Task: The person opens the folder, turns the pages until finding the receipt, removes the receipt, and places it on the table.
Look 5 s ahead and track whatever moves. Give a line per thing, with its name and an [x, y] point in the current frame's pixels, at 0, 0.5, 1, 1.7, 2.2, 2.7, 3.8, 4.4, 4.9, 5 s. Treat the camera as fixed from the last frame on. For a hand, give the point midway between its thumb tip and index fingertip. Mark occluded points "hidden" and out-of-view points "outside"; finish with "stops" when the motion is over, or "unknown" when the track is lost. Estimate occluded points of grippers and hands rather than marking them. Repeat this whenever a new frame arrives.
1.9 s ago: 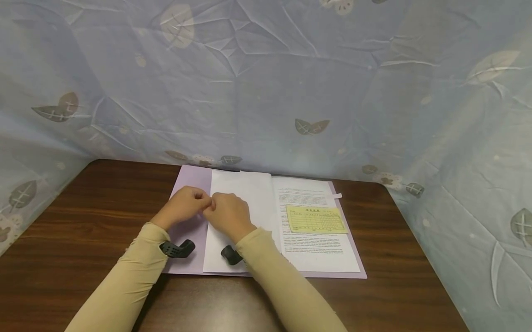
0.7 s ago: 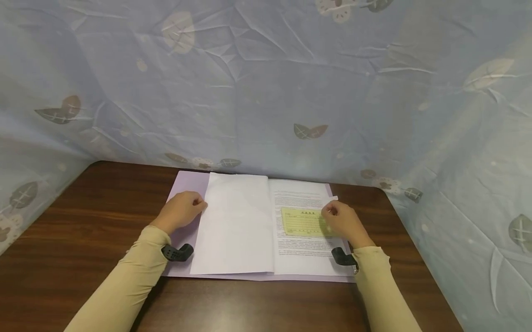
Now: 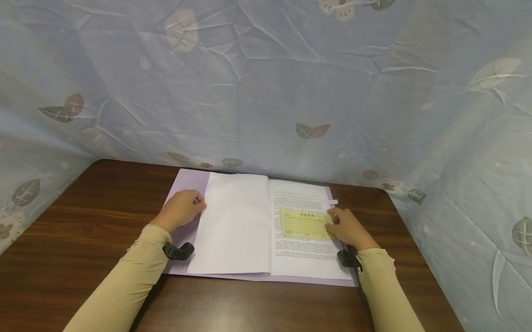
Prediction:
yellow paper receipt: [309, 224] [309, 224] [309, 224] [309, 224] [310, 224] [308, 224] [305, 226] [297, 218] stops
left hand: [204, 205] [207, 195] [213, 216] [217, 213] [218, 217] [218, 219] unknown

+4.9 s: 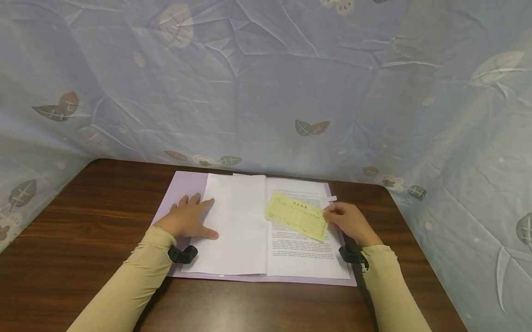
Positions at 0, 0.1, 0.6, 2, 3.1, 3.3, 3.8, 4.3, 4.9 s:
yellow paper receipt: [298, 217] [298, 216] [301, 214] [331, 212] [375, 223] [375, 224] [373, 223] [372, 224] [377, 226]
right hand: [323, 214] [323, 211] [327, 206] [357, 197] [396, 210] [394, 211] [390, 214] [390, 217] [377, 192]

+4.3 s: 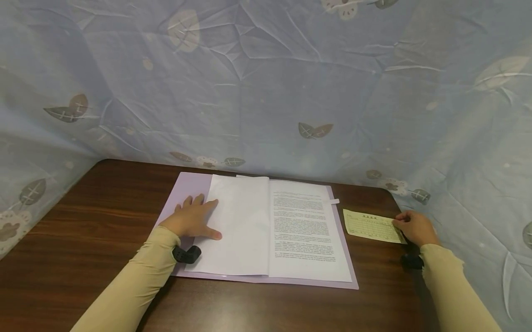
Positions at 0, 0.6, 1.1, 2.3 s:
right hand: [394, 221] [380, 195] [334, 202] unknown

